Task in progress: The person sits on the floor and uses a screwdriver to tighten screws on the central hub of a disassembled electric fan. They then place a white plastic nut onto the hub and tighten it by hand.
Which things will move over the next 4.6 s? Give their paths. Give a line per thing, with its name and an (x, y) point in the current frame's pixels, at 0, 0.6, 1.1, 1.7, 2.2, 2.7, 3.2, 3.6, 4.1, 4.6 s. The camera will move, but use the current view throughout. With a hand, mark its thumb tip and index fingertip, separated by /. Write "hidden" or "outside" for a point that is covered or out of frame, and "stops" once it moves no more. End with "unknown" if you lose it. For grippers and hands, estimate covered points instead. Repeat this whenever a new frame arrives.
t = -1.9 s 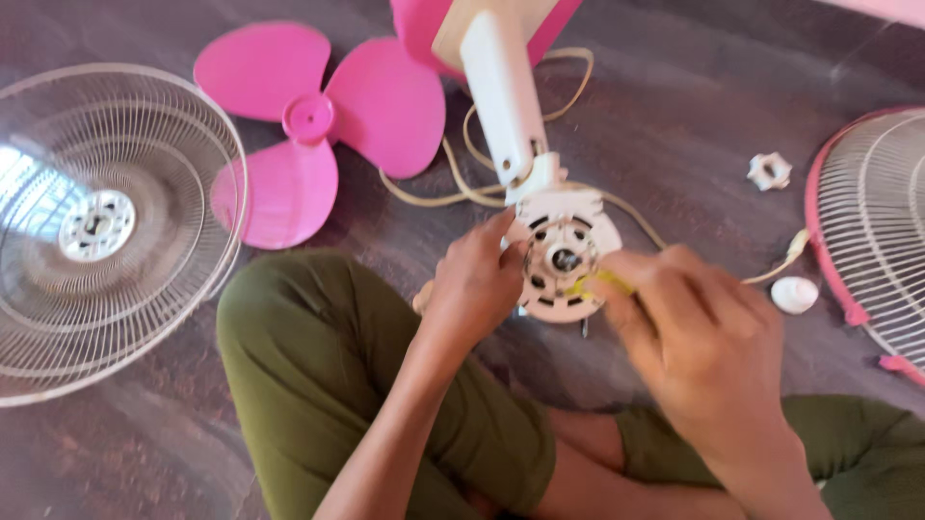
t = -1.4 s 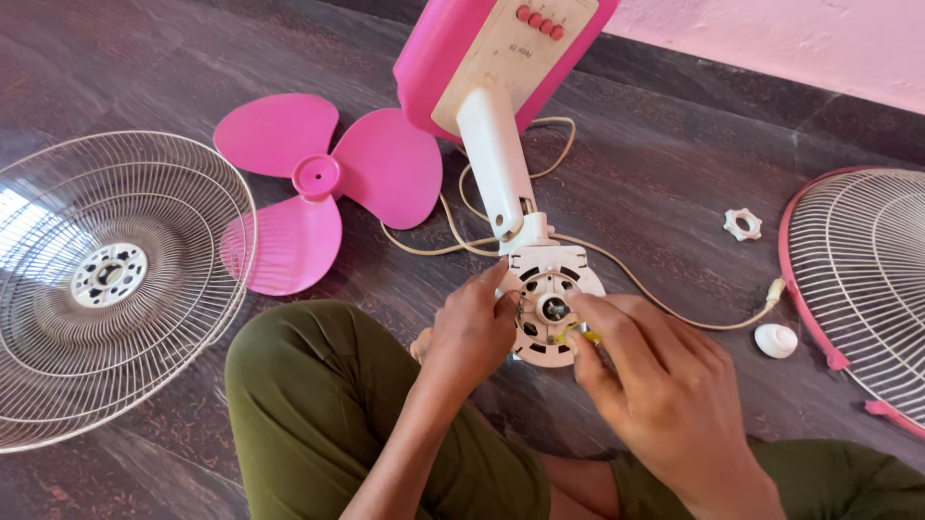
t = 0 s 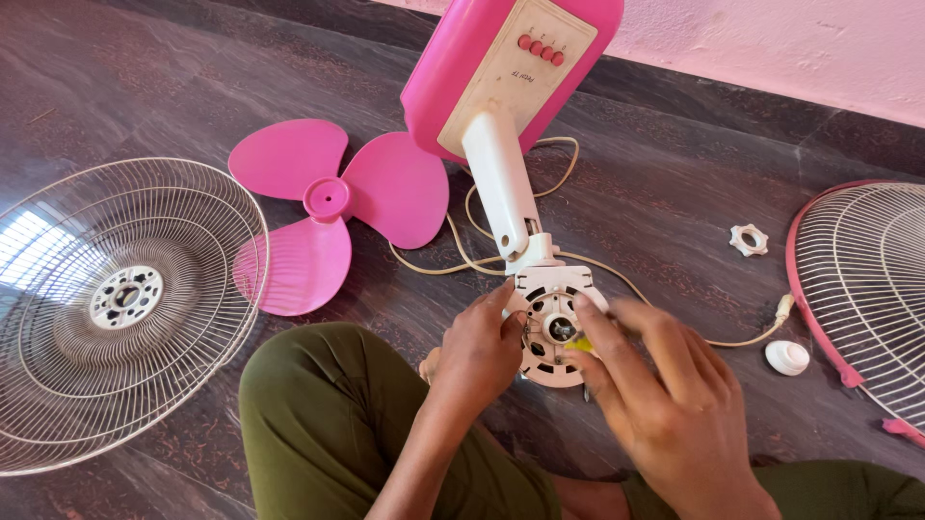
yellow screwdriver: (581, 345) (583, 349) (595, 345) (572, 363) (616, 340) (562, 338) (552, 337) (546, 338) (541, 336) (527, 326)
right hand: (578, 361)/(584, 304) (576, 366)/(592, 318) (579, 352)/(616, 332) (586, 402)/(571, 325) (633, 342)/(654, 312) (579, 352)/(588, 312) (575, 356)/(567, 311) (580, 363)/(557, 313) (592, 378)/(544, 306) (523, 345)/(537, 310)

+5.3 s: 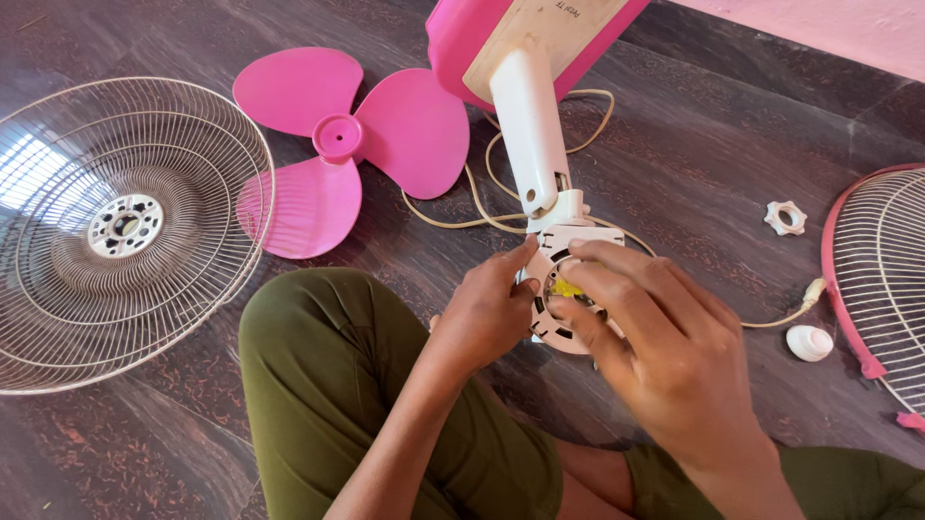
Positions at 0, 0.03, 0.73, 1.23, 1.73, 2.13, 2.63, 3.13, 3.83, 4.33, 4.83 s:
yellow screwdriver: (568, 287) (561, 288) (575, 275) (581, 274) (572, 277) (579, 270) (573, 281) (580, 280) stops
right hand: (569, 296)/(576, 260) (566, 292)/(578, 262) (594, 295)/(594, 254) (600, 290)/(610, 261) (597, 295)/(582, 268) (598, 282)/(593, 266) (595, 306)/(589, 259) (629, 304)/(601, 265) (601, 301)/(593, 264) (601, 301)/(595, 270) (593, 292)/(599, 258)

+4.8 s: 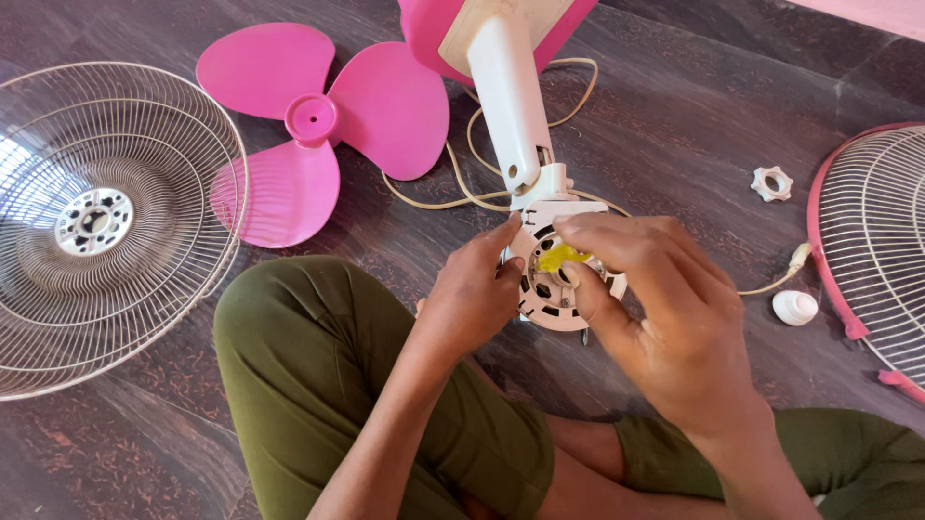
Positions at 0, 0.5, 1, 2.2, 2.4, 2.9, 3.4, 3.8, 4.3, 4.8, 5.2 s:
yellow screwdriver: (561, 256) (550, 257) (543, 261) (547, 257) (549, 263) (556, 255) (542, 262) (537, 266) (560, 265) (557, 266) (553, 267)
left hand: (517, 262)/(512, 215) (517, 266)/(512, 219) (518, 261)/(513, 213) (517, 265)/(510, 217) (516, 263)/(512, 214) (517, 263)/(514, 211) (532, 278)/(518, 209) (535, 272)/(538, 225) (515, 271)/(510, 219) (519, 269)/(516, 223) (523, 268)/(519, 217)
right hand: (572, 270)/(577, 234) (563, 276)/(562, 235) (552, 270)/(550, 243) (552, 271)/(568, 250) (578, 275)/(561, 241) (566, 273)/(568, 230) (528, 291)/(520, 261) (531, 306)/(510, 266) (553, 282)/(564, 242) (551, 281)/(568, 244) (556, 295)/(564, 255)

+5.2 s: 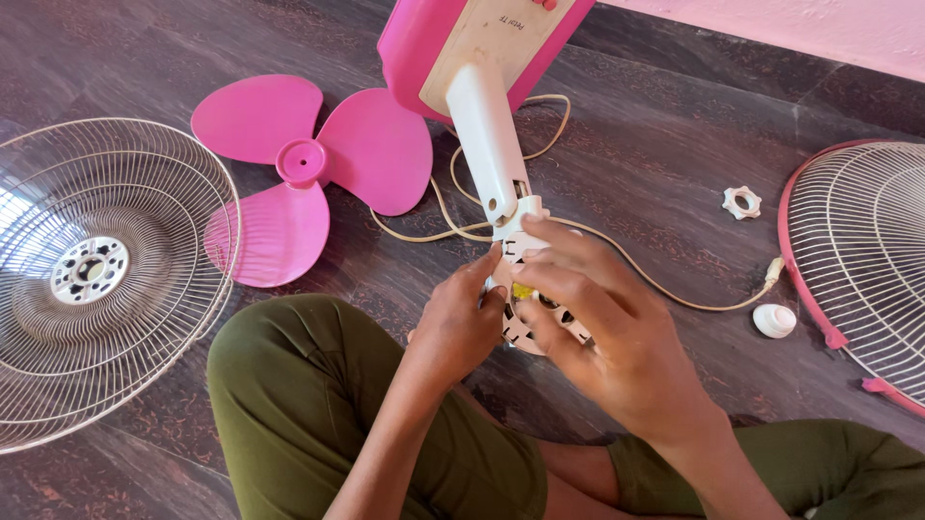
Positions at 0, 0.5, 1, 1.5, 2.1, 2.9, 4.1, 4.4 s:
yellow screwdriver: (523, 289) (527, 283) (523, 285) (673, 252) (630, 271) (616, 275) (606, 279) (607, 278)
right hand: (529, 315)/(532, 277) (531, 313)/(531, 266) (540, 304)/(524, 268) (696, 253)/(751, 220) (640, 273)/(658, 230) (628, 284)/(640, 241) (624, 290)/(616, 251) (602, 297)/(614, 253)

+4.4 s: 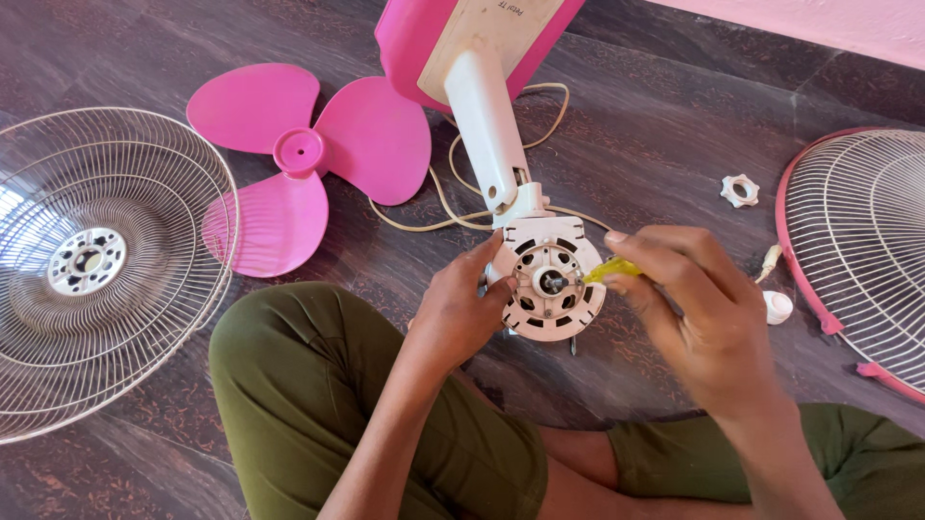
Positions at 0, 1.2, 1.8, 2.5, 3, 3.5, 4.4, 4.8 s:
yellow screwdriver: (610, 269) (624, 256) (626, 262) (624, 256) (616, 246) (616, 256) (616, 250) (614, 242)
right hand: (605, 288)/(618, 243) (651, 280)/(641, 222) (650, 269)/(650, 220) (644, 261)/(641, 220) (639, 259)/(634, 211) (623, 250)/(637, 228) (631, 265)/(630, 206) (622, 256)/(627, 208)

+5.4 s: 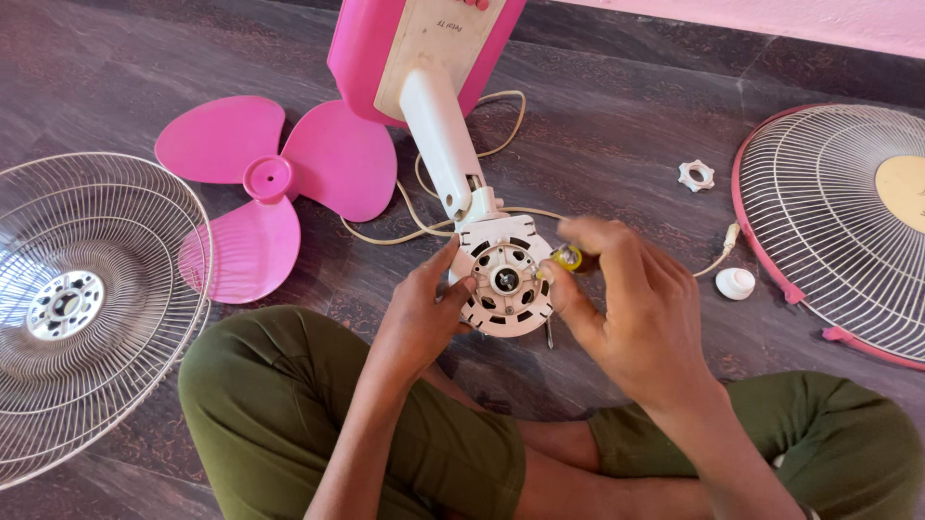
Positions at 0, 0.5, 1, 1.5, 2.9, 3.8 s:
right hand: (549, 268)/(573, 233) (569, 263)/(582, 230) (545, 272)/(547, 237) (528, 275)/(576, 257) (557, 253)/(574, 221) (567, 258)/(574, 223)

